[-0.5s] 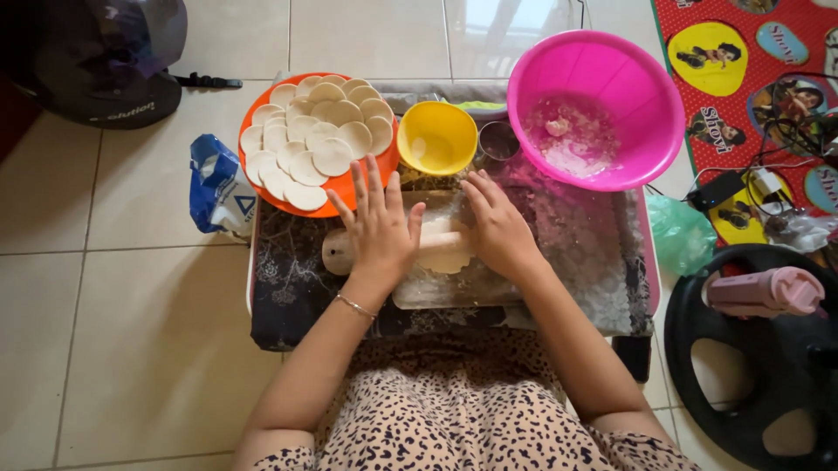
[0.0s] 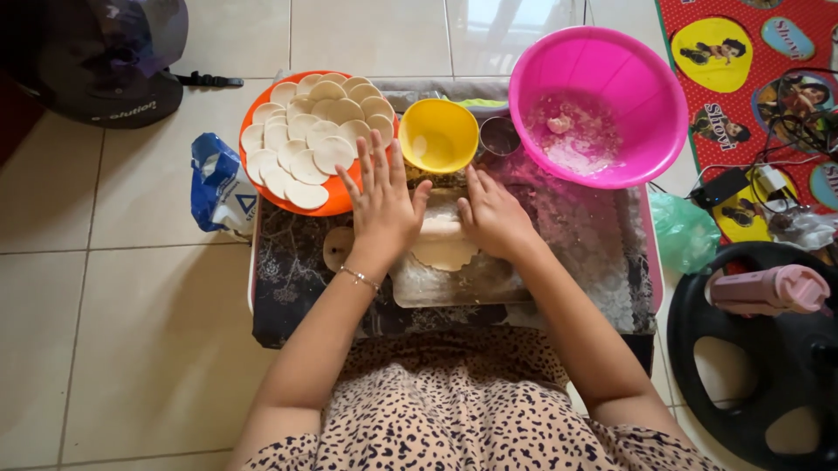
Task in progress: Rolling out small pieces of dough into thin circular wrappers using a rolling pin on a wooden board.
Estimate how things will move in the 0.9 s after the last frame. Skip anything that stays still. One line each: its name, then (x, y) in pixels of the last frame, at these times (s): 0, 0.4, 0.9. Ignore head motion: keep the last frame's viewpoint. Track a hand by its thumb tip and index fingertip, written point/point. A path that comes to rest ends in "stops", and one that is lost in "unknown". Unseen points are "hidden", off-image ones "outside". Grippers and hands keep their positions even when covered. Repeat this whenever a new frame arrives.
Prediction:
wooden rolling pin: (432, 225) (434, 233) (436, 254)
left hand: (429, 180)/(394, 138) (434, 207)/(400, 159) (439, 223)/(405, 172)
right hand: (460, 204)/(470, 165) (457, 218)/(472, 180) (456, 229)/(469, 187)

